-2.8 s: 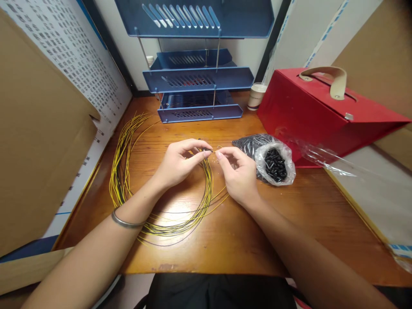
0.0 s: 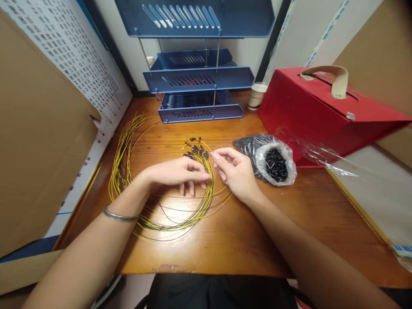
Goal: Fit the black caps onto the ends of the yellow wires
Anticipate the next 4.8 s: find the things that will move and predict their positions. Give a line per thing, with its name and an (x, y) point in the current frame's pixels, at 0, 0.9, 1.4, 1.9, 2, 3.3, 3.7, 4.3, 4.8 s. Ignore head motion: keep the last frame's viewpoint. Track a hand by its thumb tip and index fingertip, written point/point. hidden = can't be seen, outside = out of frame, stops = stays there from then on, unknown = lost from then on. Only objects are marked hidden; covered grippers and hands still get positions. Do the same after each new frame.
single yellow wire: (214, 154) (225, 143) (227, 142) (218, 146) (217, 150) (222, 153) (222, 154) (217, 152) (215, 154)
left hand: (215, 178)/(205, 186) (197, 213)/(189, 215) (209, 145)/(198, 140) (210, 147)/(207, 148) (212, 151)/(210, 152) (213, 154)/(212, 154) (213, 154)/(212, 155) (212, 153)/(211, 154) (212, 151)/(209, 152)
right hand: (211, 155)/(211, 156) (225, 145)/(223, 146) (228, 145)/(226, 145) (224, 147)/(223, 142) (222, 149)/(219, 147) unknown

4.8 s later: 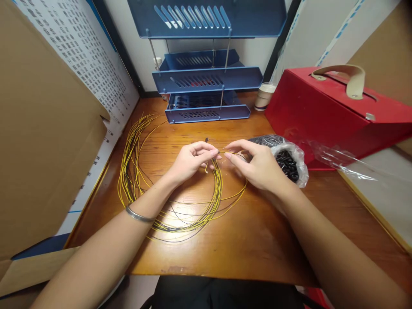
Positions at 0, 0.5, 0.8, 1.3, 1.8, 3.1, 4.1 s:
single yellow wire: (224, 154) (225, 155) (226, 154) (226, 154) (225, 155) (215, 156) (213, 164)
left hand: (222, 152)/(217, 153) (223, 154)/(221, 156) (226, 153)/(222, 154) (224, 152)/(222, 152) (226, 154)/(222, 154) (203, 135)/(198, 139) (191, 134)/(190, 136)
right hand: (227, 155)/(225, 152) (227, 157)/(224, 160) (228, 156)/(226, 159) (229, 156)/(225, 159) (226, 156)/(224, 159) (219, 162)/(213, 166) (217, 176)/(213, 184)

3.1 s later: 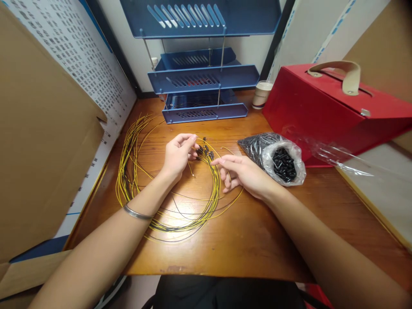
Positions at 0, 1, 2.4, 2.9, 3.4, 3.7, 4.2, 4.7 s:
single yellow wire: (212, 155) (210, 163) (227, 152) (229, 139) (226, 144) (224, 143) (226, 151) (226, 153)
small black cap: hidden hidden hidden (239, 143) (223, 144) (213, 145) (219, 150) (220, 151)
left hand: (200, 135)/(195, 139) (188, 134)/(187, 136) (184, 132)/(184, 136) (193, 132)/(190, 136) (204, 141)/(206, 139) (212, 148)/(217, 143) (218, 149)/(217, 153) (219, 150)/(219, 153)
right hand: (217, 162)/(211, 166) (215, 176)/(211, 184) (227, 173)/(224, 187) (231, 153)/(232, 158) (249, 139)/(258, 122) (232, 150)/(224, 139) (229, 153)/(224, 156) (229, 154)/(226, 156)

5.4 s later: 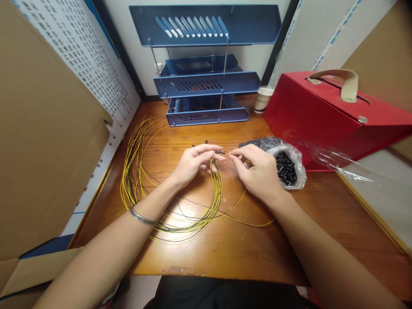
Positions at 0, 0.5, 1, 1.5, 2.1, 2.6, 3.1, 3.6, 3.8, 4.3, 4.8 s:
left hand: (218, 153)/(222, 150) (220, 151)/(217, 154) (222, 152)/(217, 156) (225, 158)/(222, 160) (184, 185)/(169, 199) (234, 158)/(222, 160) (224, 151)/(220, 153) (225, 151)/(220, 153) (227, 148)/(220, 151) (224, 152)/(221, 155) (224, 155)/(220, 158)
right hand: (233, 156)/(229, 158) (230, 158)/(227, 159) (229, 159)/(227, 161) (225, 162)/(222, 161) (232, 156)/(228, 156) stops

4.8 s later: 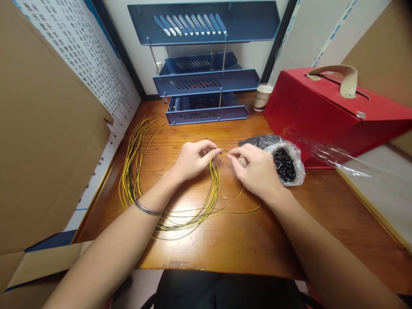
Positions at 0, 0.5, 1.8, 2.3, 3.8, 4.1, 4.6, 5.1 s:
single yellow wire: (226, 154) (226, 152) (221, 161) (217, 170) (222, 158) stops
left hand: (223, 152)/(219, 155) (224, 150)/(221, 150) (219, 148)/(214, 162) (229, 156)/(224, 165) (224, 147)/(218, 158) (222, 143)/(215, 155) (225, 146)/(215, 157) (227, 150)/(223, 160)
right hand: (231, 156)/(228, 157) (230, 155)/(227, 157) (225, 161)/(222, 164) (216, 172)/(214, 176) (221, 161)/(219, 158) stops

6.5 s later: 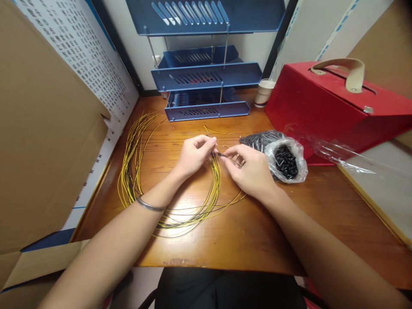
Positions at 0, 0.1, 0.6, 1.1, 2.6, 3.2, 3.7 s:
single yellow wire: (224, 156) (224, 156) (224, 155) (223, 156) (214, 172) stops
small black cap: (220, 154) (219, 153) (220, 153) (218, 153) (211, 168) stops
left hand: (222, 138)/(216, 149) (222, 138)/(216, 149) (219, 134)/(213, 146) (217, 134)/(212, 146) (211, 133)/(209, 141) (210, 128)/(210, 152) (220, 140)/(211, 160)
right hand: (224, 159)/(223, 158) (224, 158)/(223, 158) (225, 157)/(223, 157) (222, 158)/(222, 158) (207, 174)/(215, 175) (207, 175)/(214, 175) (209, 172)/(212, 172)

